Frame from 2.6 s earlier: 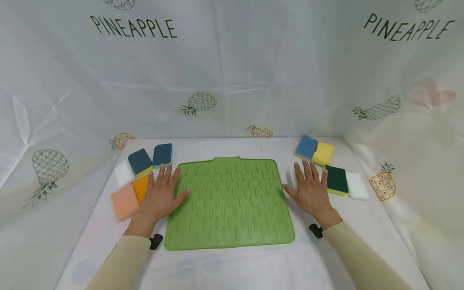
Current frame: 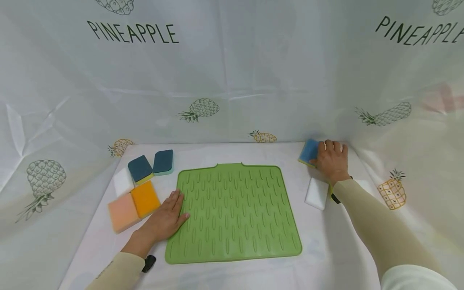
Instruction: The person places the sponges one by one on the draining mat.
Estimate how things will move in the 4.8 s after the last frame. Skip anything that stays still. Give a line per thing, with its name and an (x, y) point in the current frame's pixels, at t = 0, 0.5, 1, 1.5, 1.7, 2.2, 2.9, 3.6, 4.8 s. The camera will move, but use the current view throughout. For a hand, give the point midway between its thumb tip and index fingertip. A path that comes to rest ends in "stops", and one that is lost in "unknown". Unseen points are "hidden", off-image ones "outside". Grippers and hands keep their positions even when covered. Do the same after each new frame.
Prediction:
light blue scouring sponge: (310, 152) (310, 152) (309, 151) (308, 151) (309, 148) (291, 148) (249, 163) (223, 173) (190, 184)
right hand: (321, 154) (320, 153) (319, 154) (318, 153) (318, 151) (299, 151) (254, 164) (226, 173) (192, 184)

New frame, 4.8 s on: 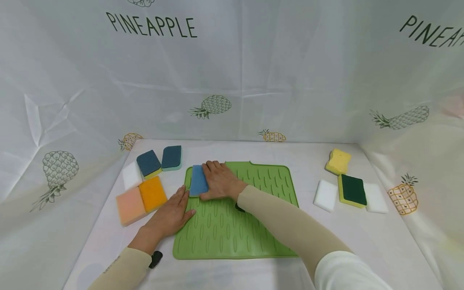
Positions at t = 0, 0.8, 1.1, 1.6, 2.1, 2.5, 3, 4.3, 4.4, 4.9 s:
right hand: (201, 181) (200, 181) (200, 181) (218, 164) (266, 158) (313, 154) (351, 163) stops

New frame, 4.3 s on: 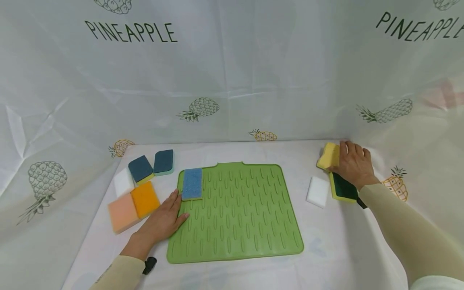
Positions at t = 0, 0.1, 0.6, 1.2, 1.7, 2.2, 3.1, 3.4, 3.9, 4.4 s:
yellow wavy sponge: (329, 156) (328, 156) (328, 158) (328, 156) (323, 155) (312, 153) (285, 155) (271, 158) (245, 165) (223, 176)
right hand: (341, 158) (339, 159) (341, 156) (340, 158) (334, 158) (322, 156) (292, 157) (278, 159) (250, 166) (226, 176)

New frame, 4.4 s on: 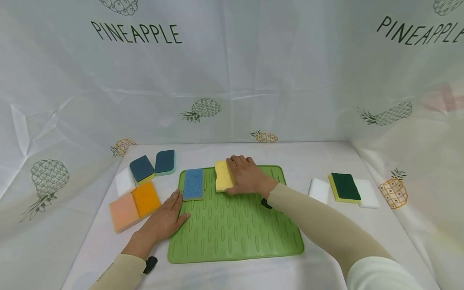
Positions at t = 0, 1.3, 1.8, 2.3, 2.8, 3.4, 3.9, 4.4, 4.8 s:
yellow wavy sponge: (225, 176) (213, 183) stops
right hand: (227, 176) (215, 182) (217, 180) (250, 176) (300, 181) (329, 191) (331, 191) (329, 194) (328, 197)

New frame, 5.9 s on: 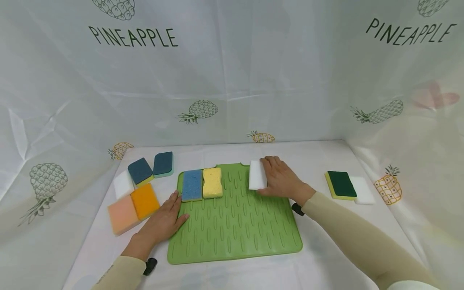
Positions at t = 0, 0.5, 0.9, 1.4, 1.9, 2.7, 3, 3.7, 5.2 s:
white foam sponge: (257, 175) (241, 180) (236, 180) (233, 181) stops
right hand: (262, 177) (243, 181) (238, 182) (234, 182) (233, 183) (232, 183) (233, 183) (260, 174) (355, 187)

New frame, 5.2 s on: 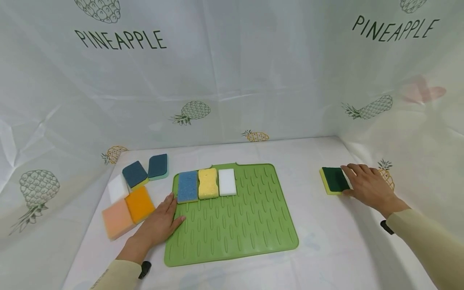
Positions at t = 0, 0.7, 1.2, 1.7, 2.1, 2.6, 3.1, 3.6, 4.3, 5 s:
dark green and yellow sponge: (335, 180) (337, 180) (337, 182) (328, 174) (313, 170) (286, 168) (261, 173) (250, 178) (246, 179) (246, 179)
right hand: (348, 183) (347, 179) (346, 186) (337, 177) (321, 172) (292, 170) (266, 175) (254, 179) (249, 180) (248, 179)

